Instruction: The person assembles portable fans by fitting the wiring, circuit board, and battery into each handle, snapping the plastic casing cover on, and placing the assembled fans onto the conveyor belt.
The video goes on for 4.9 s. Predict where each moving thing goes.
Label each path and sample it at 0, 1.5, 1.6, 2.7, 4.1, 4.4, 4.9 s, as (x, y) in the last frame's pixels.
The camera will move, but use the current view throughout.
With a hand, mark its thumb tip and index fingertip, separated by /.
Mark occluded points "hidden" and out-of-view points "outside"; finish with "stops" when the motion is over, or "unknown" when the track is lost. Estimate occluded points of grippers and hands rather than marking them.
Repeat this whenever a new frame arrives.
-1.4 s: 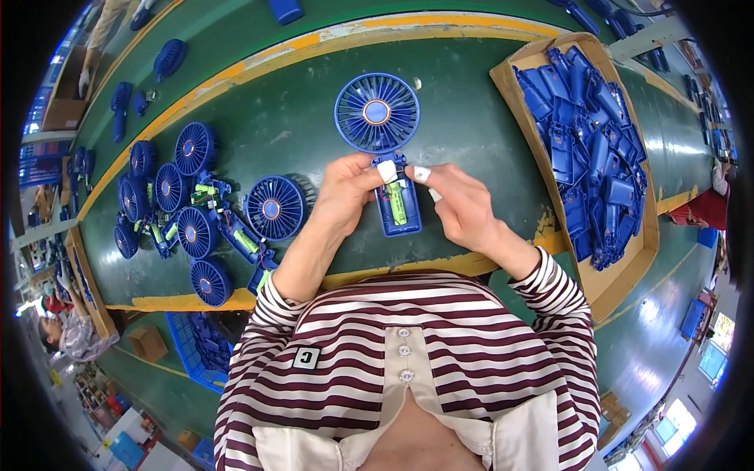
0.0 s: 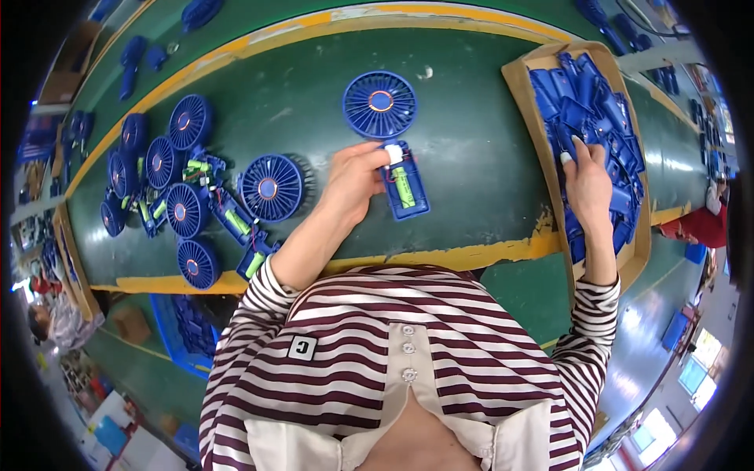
left hand: (391, 151)/(403, 149) (374, 133)/(402, 146) (374, 133)/(402, 147) (392, 146)/(402, 150) (396, 152)/(406, 146) (408, 160)/(412, 141) (406, 153)/(410, 130)
right hand: (570, 159)/(576, 140) (413, 198)/(420, 158) (411, 197)/(419, 157) (402, 208)/(432, 166) (397, 184)/(394, 180) (401, 188)/(398, 173) (399, 173)/(397, 162)

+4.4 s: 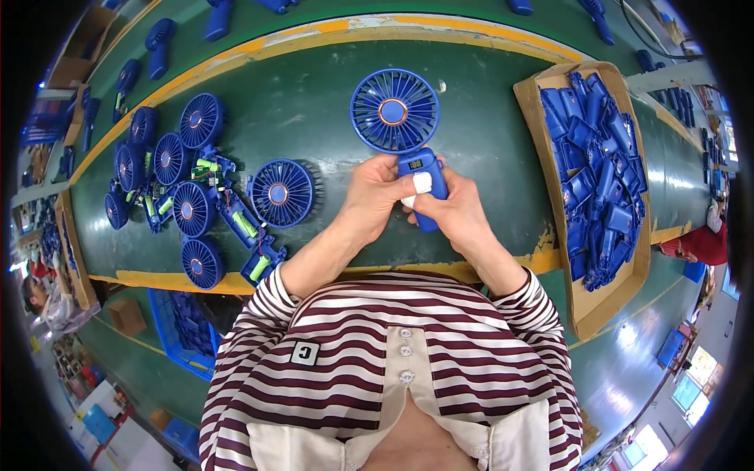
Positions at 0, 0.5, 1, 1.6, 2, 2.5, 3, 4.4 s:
blue portable fan: (405, 144) (410, 135) outside outside outside outside outside hidden
blue plastic handle cover: (424, 188) (427, 178) outside outside outside outside outside hidden
blue portable fan: (278, 5) (278, 5) (278, 5) outside (444, 1) (450, 109) (450, 113) (429, 221)
left hand: (423, 171)/(427, 152) (421, 163)/(426, 141) (419, 153)/(424, 152) (422, 156)/(426, 154) (398, 141)/(362, 102) (422, 181)/(427, 172) (400, 183)/(400, 147) (427, 239)/(430, 217)
right hand: (414, 197)/(411, 182) (413, 182)/(411, 171) outside outside (497, 17)/(451, 0) (505, 78)/(441, 62) (505, 100)/(461, 79) (457, 202)/(457, 168)

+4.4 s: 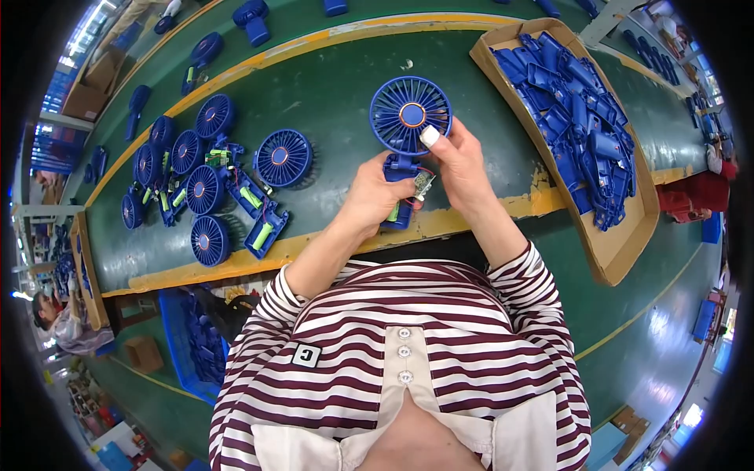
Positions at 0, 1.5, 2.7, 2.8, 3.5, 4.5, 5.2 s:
blue portable fan: (406, 146) (400, 127) (396, 115) (395, 115) (396, 121) stops
left hand: (416, 183)/(416, 165) (396, 132)/(409, 138) (387, 118)/(402, 124) (386, 119)/(401, 125) (398, 135)/(408, 142) (407, 147)/(413, 148) (392, 143)/(402, 145)
right hand: (430, 131)/(427, 112) (420, 152)/(419, 140) (427, 130)/(419, 120) (427, 131)/(418, 120) (424, 148)/(413, 132) (423, 157)/(417, 142) (426, 152)/(415, 137)

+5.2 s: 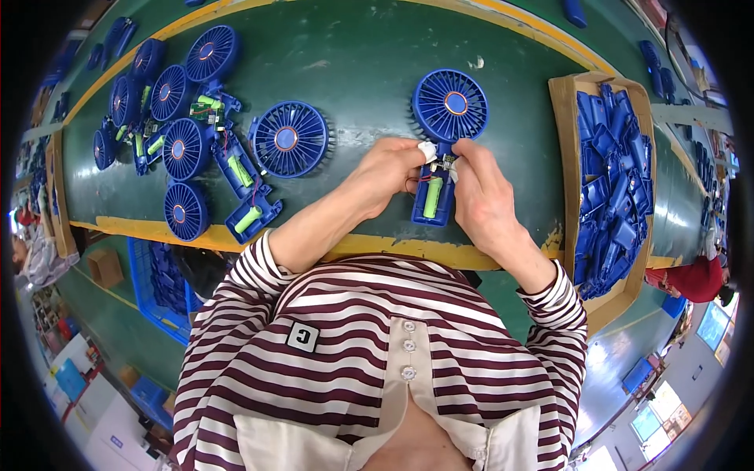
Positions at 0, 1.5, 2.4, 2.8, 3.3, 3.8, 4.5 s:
blue portable fan: (444, 139) (443, 138) (445, 141) (429, 113) (416, 92) (416, 94) (420, 104)
blue portable fan: (551, 1) (551, 1) (551, 1) (551, 1) (551, 1) (551, 1) outside
left hand: (428, 153)/(438, 160) (438, 160)/(445, 162) (442, 152)/(447, 160) (438, 135)/(445, 130) (436, 111)/(438, 100) (434, 117)/(440, 106) (427, 128)/(434, 122)
right hand: (463, 182)/(459, 163) (459, 177)/(460, 170) (465, 173)/(460, 163) (459, 165)/(467, 147) (429, 152)/(455, 129) (456, 145)/(471, 124) (529, 13)/(541, 1)

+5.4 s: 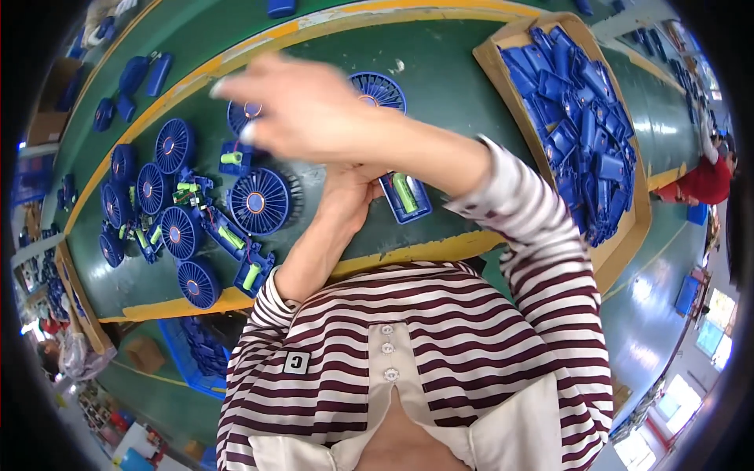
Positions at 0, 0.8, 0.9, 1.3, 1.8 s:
blue portable fan: (392, 165) (372, 137) (372, 138) (393, 162) (374, 139)
left hand: (388, 152)/(394, 145) (381, 157)/(387, 148) (380, 157)/(386, 148) (390, 187)/(389, 184) (382, 159)/(390, 153)
right hand: (273, 119)/(245, 89) (431, 178)/(428, 132) (432, 184)/(423, 146) (434, 229)/(414, 217) (557, 123)/(559, 95)

